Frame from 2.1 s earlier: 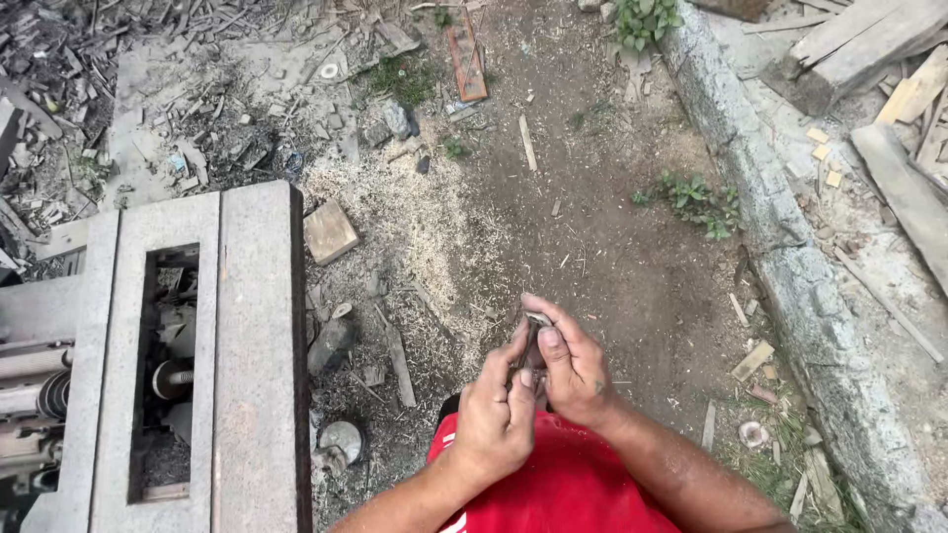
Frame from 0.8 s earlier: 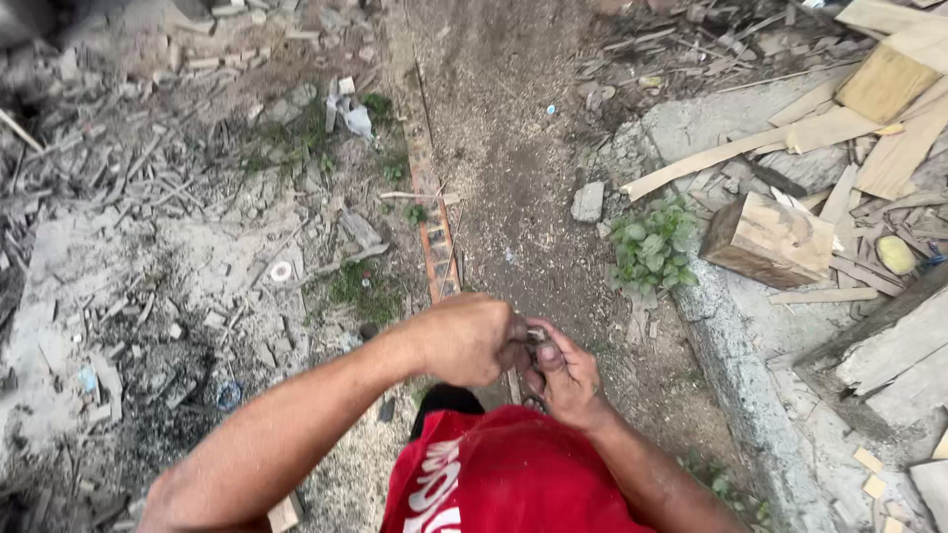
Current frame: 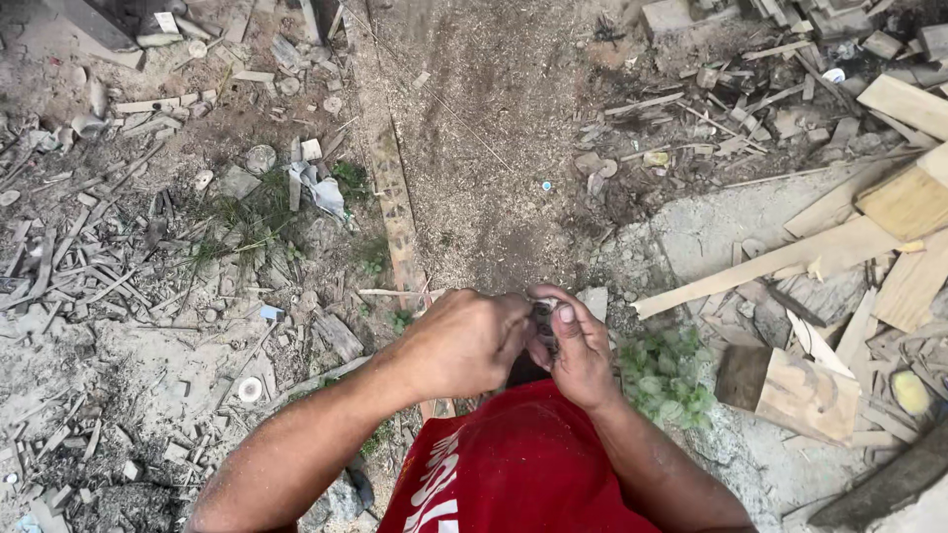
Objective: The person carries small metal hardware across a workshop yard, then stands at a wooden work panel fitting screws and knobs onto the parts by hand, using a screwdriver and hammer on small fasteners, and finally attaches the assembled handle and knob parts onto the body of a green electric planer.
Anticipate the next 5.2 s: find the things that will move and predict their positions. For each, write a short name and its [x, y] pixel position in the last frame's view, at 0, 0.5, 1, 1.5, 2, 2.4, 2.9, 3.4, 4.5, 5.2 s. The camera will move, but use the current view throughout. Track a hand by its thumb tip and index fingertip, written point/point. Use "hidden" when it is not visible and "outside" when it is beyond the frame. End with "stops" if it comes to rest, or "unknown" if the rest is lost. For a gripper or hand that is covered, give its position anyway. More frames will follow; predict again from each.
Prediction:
small rectangular metal plate with holes: [544, 320] [636, 68] outside outside outside outside outside outside outside outside
short thin metal rod: hidden [539, 79] outside outside outside outside outside outside hidden hidden
left hand: [503, 326]/[520, 326] [510, 101]/[527, 85] outside outside outside outside outside outside outside outside
right hand: [564, 311]/[535, 293] [651, 54]/[632, 58] outside outside outside outside outside outside outside outside

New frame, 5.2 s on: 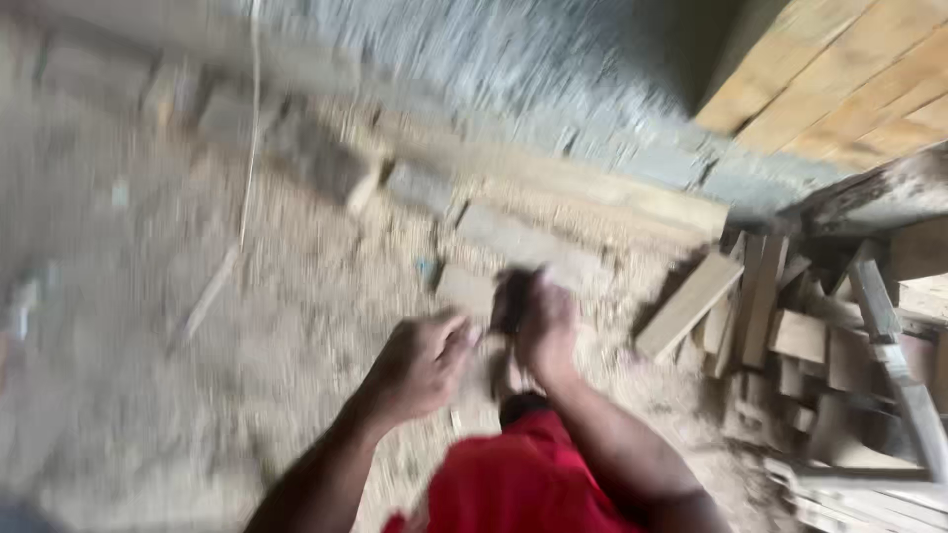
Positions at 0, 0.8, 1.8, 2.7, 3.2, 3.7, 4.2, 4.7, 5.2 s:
small rectangular metal plate with holes: [512, 301] outside outside outside outside outside outside outside outside
left hand: [484, 340]/[478, 354] outside outside outside outside outside outside outside outside
right hand: [557, 275]/[509, 280] outside outside outside outside outside outside outside outside

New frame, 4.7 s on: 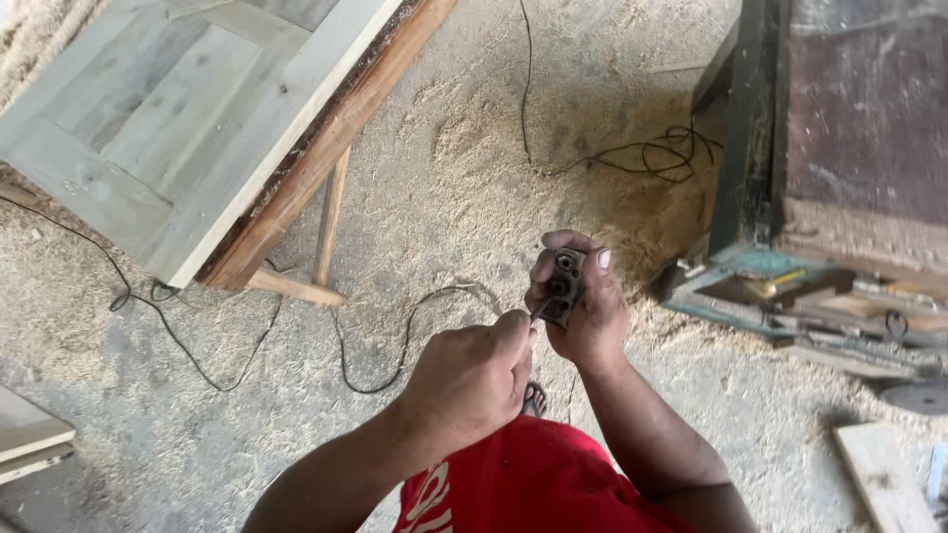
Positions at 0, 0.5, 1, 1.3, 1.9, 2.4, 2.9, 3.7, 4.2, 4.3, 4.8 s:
small rectangular metal plate with holes: [561, 286] [489, 58] outside outside outside outside outside outside outside outside outside
short thin metal rod: [536, 312] hidden hidden hidden hidden hidden hidden hidden outside outside outside
left hand: [531, 346]/[517, 347] [460, 92]/[457, 99] outside outside outside outside outside outside outside outside outside
right hand: [600, 256]/[552, 243] [514, 40]/[481, 52] outside outside outside outside outside outside outside outside outside

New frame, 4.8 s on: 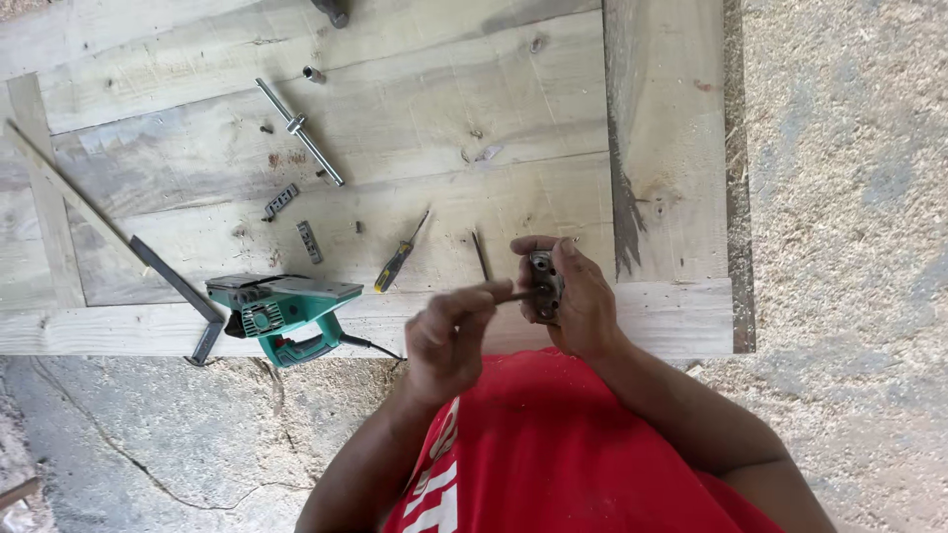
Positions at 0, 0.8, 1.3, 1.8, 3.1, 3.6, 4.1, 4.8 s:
small rectangular metal plate with holes: [544, 286] [530, 286] [549, 319] [559, 274] [562, 277] [559, 277] [554, 262] [554, 262]
short thin metal rod: [520, 296] [514, 286] [526, 320] [469, 295] [584, 300] hidden hidden [585, 266]
claw hammer with wooden handle: [332, 10] [332, 10] [332, 10] [332, 10] hidden [387, 174] [548, 313] [486, 303]
left hand: [487, 300]/[486, 293] [501, 296]/[505, 299] [501, 323]/[515, 327] [465, 310]/[463, 299] unknown
right hand: [570, 238]/[520, 245] [531, 254]/[512, 246] [547, 283]/[536, 291] [564, 266]/[564, 242] [590, 307]/[586, 292] [580, 287]/[577, 275] [569, 270]/[569, 262] [572, 274]/[570, 249]

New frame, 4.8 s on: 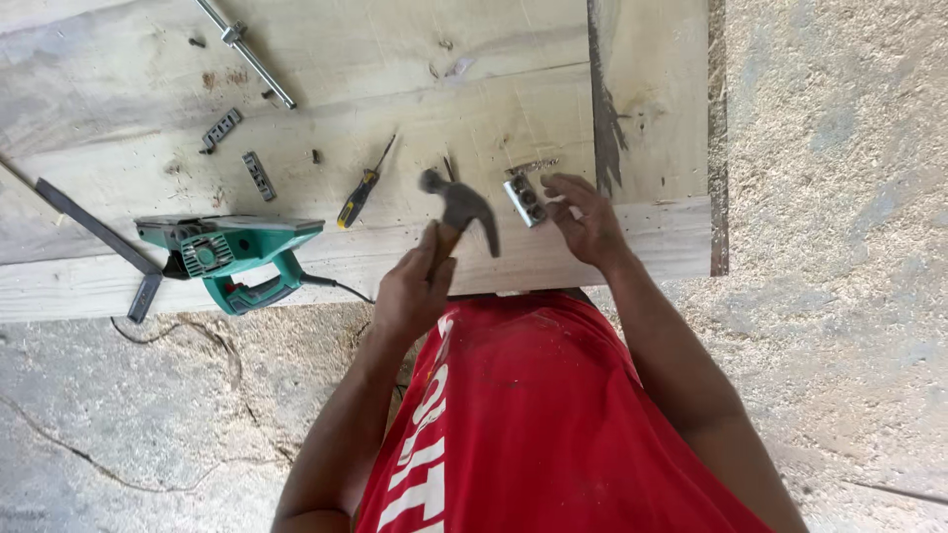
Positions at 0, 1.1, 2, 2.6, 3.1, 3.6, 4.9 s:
small rectangular metal plate with holes: [524, 198] [524, 198] [524, 198] [524, 198] [524, 198] [530, 205] [514, 237]
short thin metal rod: [552, 198] [537, 190] hidden hidden hidden hidden [575, 231]
claw hammer with wooden handle: [449, 232] [410, 220] [513, 236] [477, 227] [401, 252] stops
left hand: [451, 261]/[431, 218] [453, 229]/[448, 208] [509, 262]/[493, 215] [479, 265]/[462, 227] [500, 236]/[488, 211] [533, 219]/[526, 179] [521, 279]/[481, 217]
right hand: [539, 208]/[537, 180] [546, 192]/[543, 186] [539, 196]/[530, 184] [549, 204]/[543, 194] [533, 188]/[533, 189] [542, 220]/[542, 213] [585, 208]/[585, 192]

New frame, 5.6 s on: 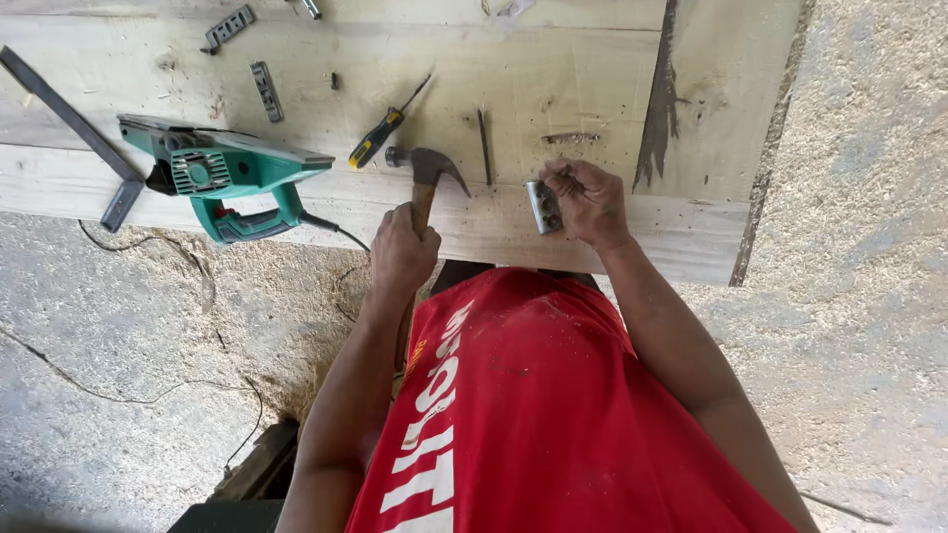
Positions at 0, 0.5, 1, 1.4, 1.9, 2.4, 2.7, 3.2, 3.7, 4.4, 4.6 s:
small rectangular metal plate with holes: [545, 207] [545, 207] [545, 207] [542, 185] [542, 205] [542, 205] [542, 205] [542, 205] [542, 205] [550, 219] [540, 185]
short thin metal rod: [555, 175] hidden hidden hidden hidden [279, 348] [279, 348] [279, 348] [279, 348] hidden hidden
thin dark metal rod: [484, 147] [484, 147] [484, 147] [484, 147] [501, 137] [561, 173] [559, 172] hidden hidden hidden hidden
claw hammer with wooden handle: [422, 204] [502, 243] [498, 185] [404, 204] [412, 220] [422, 215] [460, 201] [526, 223] [521, 201] [451, 171] [451, 171]
left hand: [429, 231]/[413, 211] [509, 260]/[482, 206] [492, 228]/[479, 181] [421, 222]/[406, 198] [421, 237]/[400, 214] [429, 236]/[411, 216] [465, 229]/[446, 201] [522, 243]/[511, 194] [514, 228]/[504, 186] [571, 169]/[557, 166] [544, 213]/[553, 201]
right hand: [548, 175]/[546, 165] [552, 174]/[542, 166] [546, 169]/[549, 150] [522, 181]/[538, 153] [513, 131]/[515, 127] [554, 176]/[554, 174] [550, 172]/[552, 170] [537, 183]/[542, 162] [545, 184]/[544, 165] [532, 217]/[540, 210] [532, 220]/[538, 206]

